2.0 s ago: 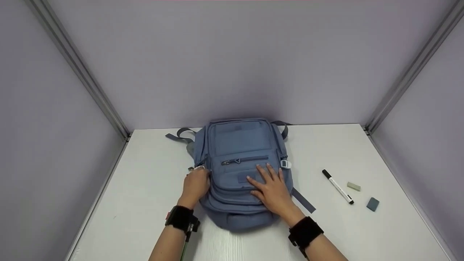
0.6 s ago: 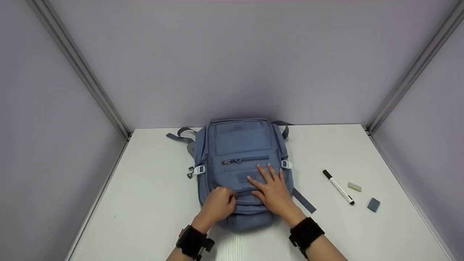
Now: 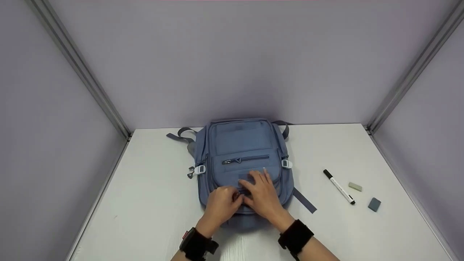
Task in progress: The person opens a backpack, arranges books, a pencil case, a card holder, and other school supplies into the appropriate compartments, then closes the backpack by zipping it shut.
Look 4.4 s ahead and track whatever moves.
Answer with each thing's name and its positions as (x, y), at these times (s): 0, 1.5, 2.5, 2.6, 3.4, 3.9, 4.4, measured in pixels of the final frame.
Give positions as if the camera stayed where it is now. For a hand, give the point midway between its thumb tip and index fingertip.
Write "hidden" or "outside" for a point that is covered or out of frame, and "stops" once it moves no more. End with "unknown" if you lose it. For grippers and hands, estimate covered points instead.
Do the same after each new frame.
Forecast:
left hand: (238, 198) (229, 191) (236, 190) stops
right hand: (239, 189) (259, 194) (272, 189) (273, 188) (285, 171) (284, 161) (281, 154)

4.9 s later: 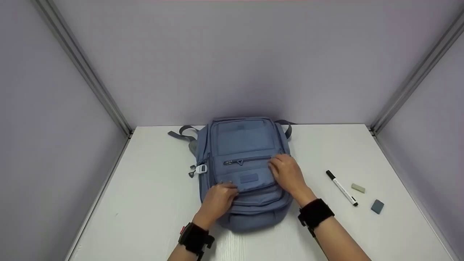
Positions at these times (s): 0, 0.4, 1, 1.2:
left hand: (237, 193) (236, 191) (237, 183) (237, 182)
right hand: (267, 163) (250, 187) (252, 181) (254, 180)

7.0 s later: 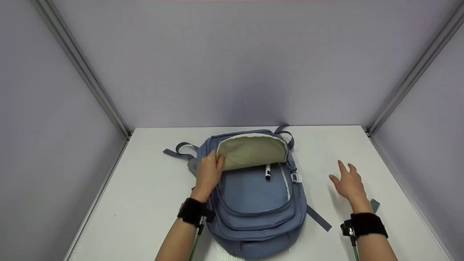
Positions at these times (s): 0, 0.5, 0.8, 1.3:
right hand: (335, 169) (342, 184) (341, 187) (333, 175)

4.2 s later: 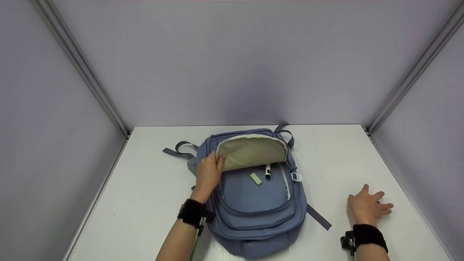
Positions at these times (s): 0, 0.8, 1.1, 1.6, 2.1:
dark teal eraser: hidden hidden hidden (316, 189) (274, 189)
right hand: (360, 191) (363, 202) (355, 199) (315, 190) (279, 191)

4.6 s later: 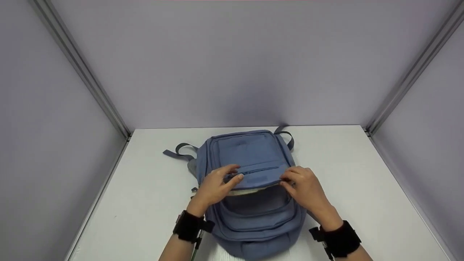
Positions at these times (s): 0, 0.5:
left hand: (240, 172) (250, 191)
right hand: (279, 181) (279, 193)

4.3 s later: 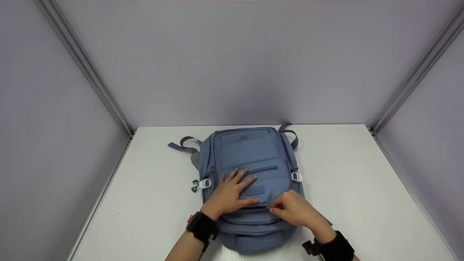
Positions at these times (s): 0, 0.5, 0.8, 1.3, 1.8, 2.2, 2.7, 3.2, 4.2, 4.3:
left hand: (255, 188) (263, 208) (266, 214) (262, 210) (253, 211) (232, 213) (222, 211) (212, 206) (209, 181) (208, 179)

